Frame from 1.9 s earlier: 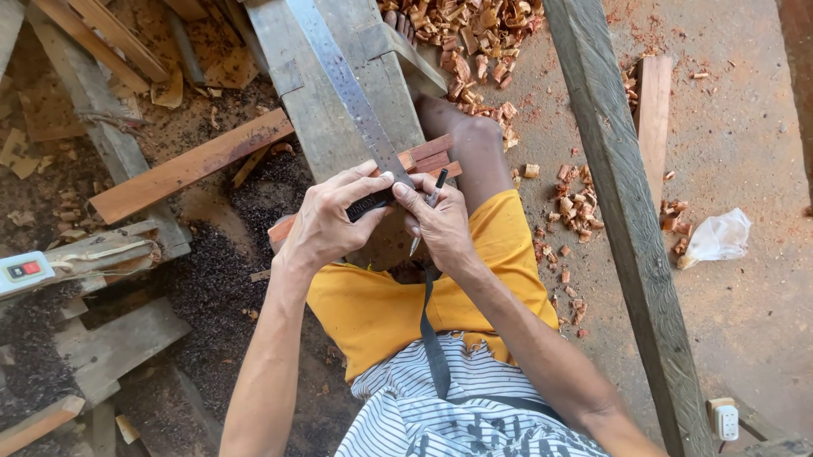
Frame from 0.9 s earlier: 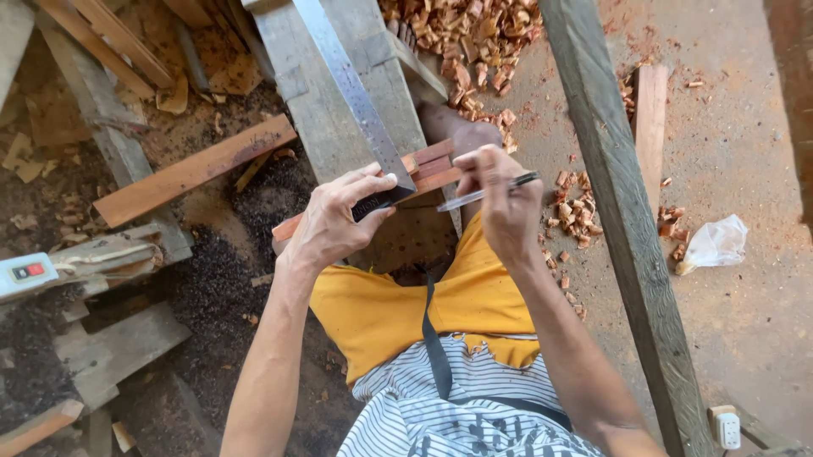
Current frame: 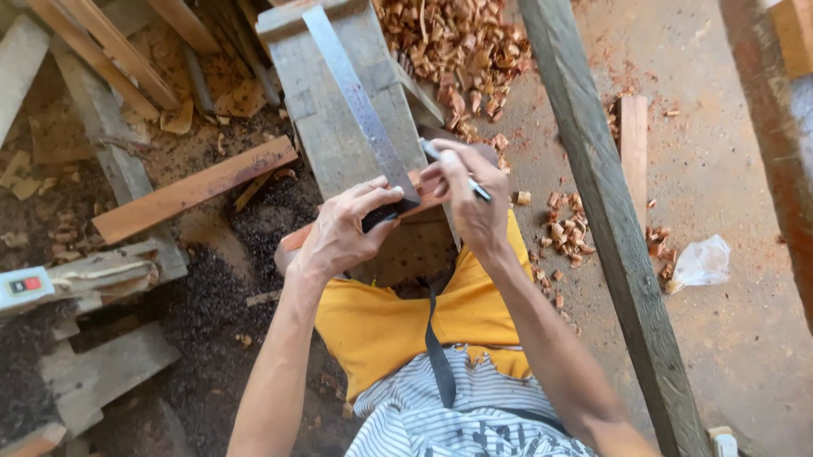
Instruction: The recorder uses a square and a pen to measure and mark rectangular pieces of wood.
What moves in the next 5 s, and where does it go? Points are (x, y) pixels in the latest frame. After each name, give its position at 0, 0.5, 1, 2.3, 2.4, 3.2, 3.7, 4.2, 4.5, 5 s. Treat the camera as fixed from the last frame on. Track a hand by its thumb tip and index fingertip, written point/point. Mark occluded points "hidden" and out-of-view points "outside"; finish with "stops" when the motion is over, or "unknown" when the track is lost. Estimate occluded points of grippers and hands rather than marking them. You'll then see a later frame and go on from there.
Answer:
steel try square with black handle: (372, 129) (375, 130) (438, 127) (531, 213) (458, 252) (415, 178) stops
pen with black cap: (457, 173) (465, 216) hidden hidden (522, 272) (477, 194) (462, 150) (463, 188) (459, 182) (485, 211)
rectangular reddish wood block: (351, 206) (353, 207) (345, 215) (385, 216) (385, 216) (381, 197) (377, 182) stops
left hand: (394, 225)/(399, 194) (394, 224)/(398, 194) (374, 209)/(382, 177) (377, 279)/(327, 261) (420, 281)/(383, 252) (381, 186)/(372, 171) stops
right hand: (449, 154)/(436, 139) (447, 200)/(441, 205) (458, 198)/(450, 204) (511, 248)/(521, 227) (478, 259)/(486, 240) (452, 193)/(454, 183) (476, 138)/(466, 146) (459, 188)/(456, 177) (453, 183)/(449, 172) (475, 210)/(467, 201)

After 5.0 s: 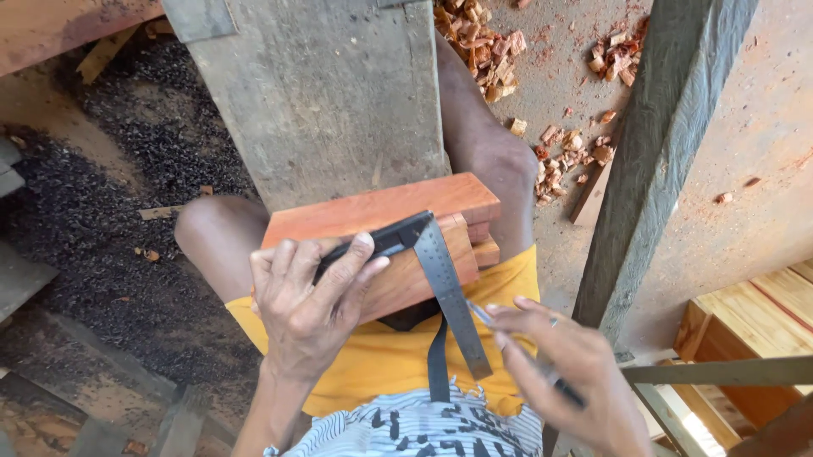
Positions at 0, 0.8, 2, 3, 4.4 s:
steel try square with black handle: (440, 272) (552, 289) (430, 357) (429, 312) (425, 311)
pen with black cap: (527, 355) hidden (507, 304) (513, 287) (583, 441)
rectangular reddish wood block: (375, 273) (385, 331) (355, 317) (351, 275) (355, 315)
left hand: (379, 261)/(365, 237) (408, 370)/(380, 335) (349, 336)/(338, 309) (358, 312)/(347, 279) (336, 320)/(306, 290)
right hand: (510, 337)/(501, 318) (546, 368)/(565, 360) (463, 281)/(460, 255) (460, 272)/(467, 251) (570, 412)/(534, 373)

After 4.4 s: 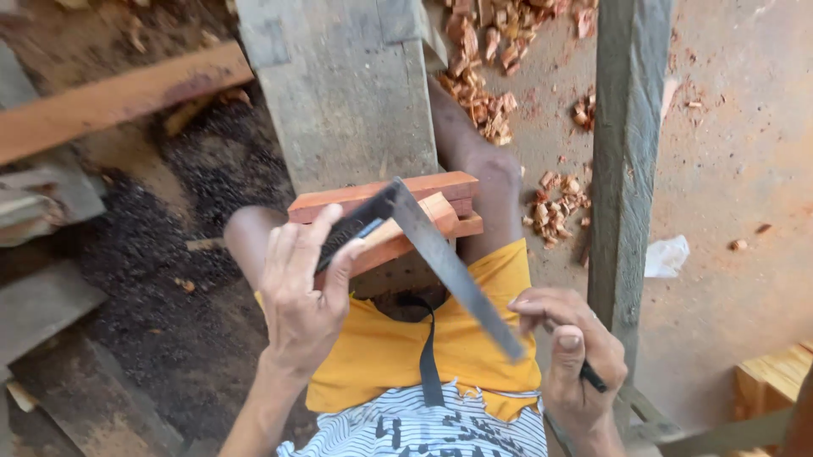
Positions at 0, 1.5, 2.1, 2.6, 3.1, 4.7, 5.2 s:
steel try square with black handle: (429, 241) (403, 189) (402, 183) (403, 180) (399, 191) (519, 326) (523, 295)
pen with black cap: (572, 353) (418, 305) (418, 303) (419, 300) (462, 254) hidden hidden
rectangular reddish wood block: (371, 241) (338, 267) (334, 255) (336, 254) (327, 264) outside outside
left hand: (355, 245)/(334, 214) (382, 309)/(409, 274) (375, 293)/(407, 275) (375, 293)/(408, 275) (375, 295)/(402, 277) outside outside
right hand: (556, 320)/(527, 303) (403, 274)/(407, 277) (405, 272)/(406, 274) (408, 269)/(405, 272) (460, 248)/(449, 231) (541, 317)/(527, 313) (526, 310)/(520, 310)

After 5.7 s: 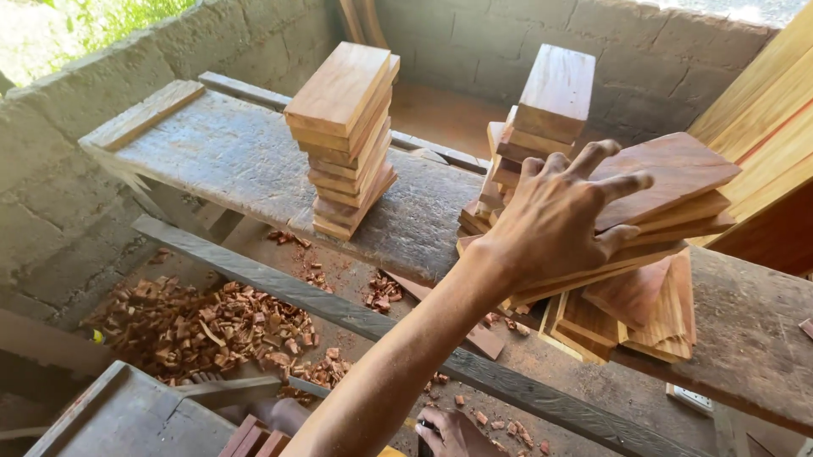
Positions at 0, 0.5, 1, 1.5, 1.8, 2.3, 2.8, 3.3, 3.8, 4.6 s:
steel try square with black handle: (413, 428) (360, 410) (374, 415) (320, 364) (247, 436) (241, 441) outside outside outside outside
pen with black cap: hidden hidden (435, 413) (383, 387) outside outside outside outside outside outside
rectangular reddish wood block: (238, 439) (238, 439) (238, 439) outside outside outside outside outside outside outside
rectangular reddish wood block: (254, 444) (254, 444) (254, 444) outside outside outside outside stops
rectangular reddish wood block: (273, 447) (273, 447) (273, 447) outside outside stops
left hand: (628, 236)/(645, 182) (443, 418)/(410, 373) outside outside outside outside outside outside outside outside
right hand: (419, 430)/(422, 428) (433, 433)/(427, 401) (424, 428)/(423, 414) (369, 391)/(373, 388) (309, 454)/(311, 451) outside/(300, 455) outside/(231, 456) outside outside outside

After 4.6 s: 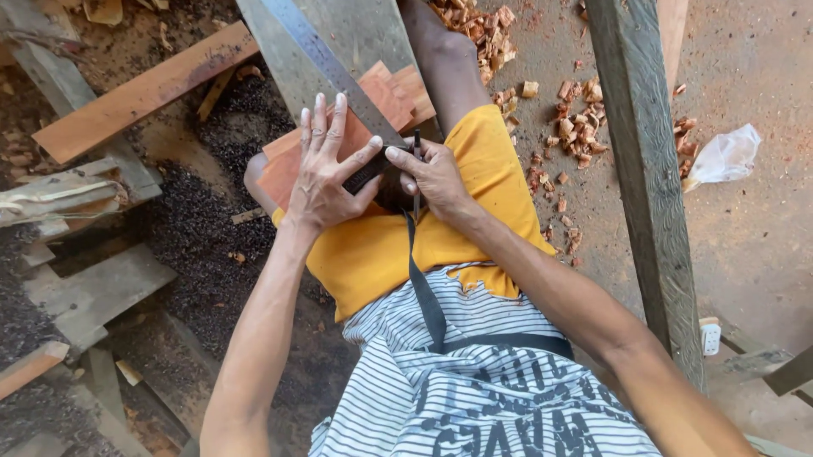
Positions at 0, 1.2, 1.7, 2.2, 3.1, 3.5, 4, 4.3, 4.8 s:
steel try square with black handle: (347, 86) (348, 87) (348, 87) (348, 87) (340, 83) (337, 80) (398, 42) (391, 58) (318, 75)
pen with black cap: (417, 175) (415, 171) (414, 169) (450, 168) (414, 121) (427, 148) (469, 126) (469, 136) (408, 144)
left hand: (377, 178)/(381, 143) (378, 177)/(382, 140) (378, 176)/(381, 141) (376, 178)/(380, 143) (375, 180)/(376, 145) (374, 178)/(374, 143) (332, 180)/(305, 100) (340, 154)/(326, 121) (364, 171)/(360, 128)
right hand: (393, 151)/(389, 152) (392, 147)/(385, 149) (392, 146)/(385, 149) (445, 113)/(428, 123) (389, 115)/(388, 112) (414, 121)/(405, 148) (434, 126)/(431, 137) (432, 136)/(425, 137) (374, 140)/(368, 145)

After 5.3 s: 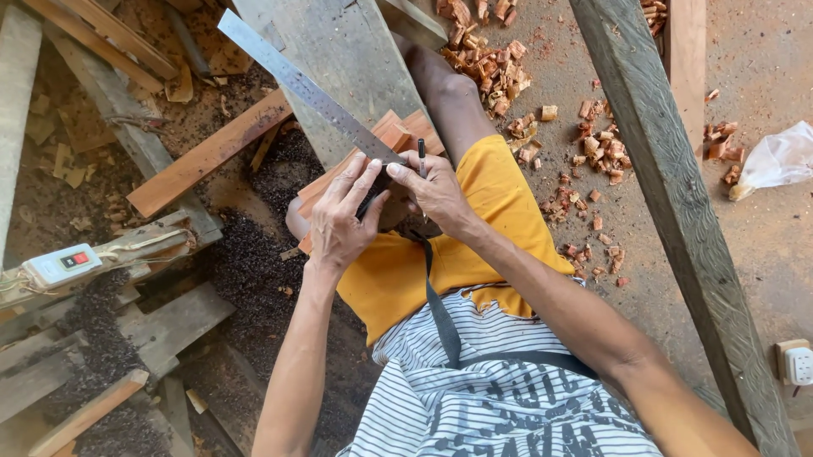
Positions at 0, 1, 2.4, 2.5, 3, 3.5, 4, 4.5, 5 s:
steel try square with black handle: (338, 117) (339, 117) (342, 114) (373, 114) (362, 131) (362, 128) (385, 135) (386, 134) (377, 127)
pen with black cap: (422, 170) (423, 171) (429, 158) (451, 163) (438, 194) (438, 183) (454, 183) (455, 176) (441, 136)
rectangular reddish wood block: (354, 163) (357, 162) (349, 169) (347, 182) (338, 187) (345, 193) (354, 192) stops
left hand: (384, 195)/(375, 159) (386, 196)/(378, 161) (372, 213)/(342, 156) (340, 211)/(334, 181) (377, 208)/(351, 170) (390, 206)/(388, 170) (393, 202)/(397, 170) stops
right hand: (392, 167)/(383, 171) (394, 168)/(385, 173) (401, 168)/(401, 174) (422, 167)/(422, 171) (411, 184)/(411, 189) (414, 186)/(417, 191) (431, 191)/(428, 197) (432, 186)/(430, 194) (439, 111)/(433, 122)

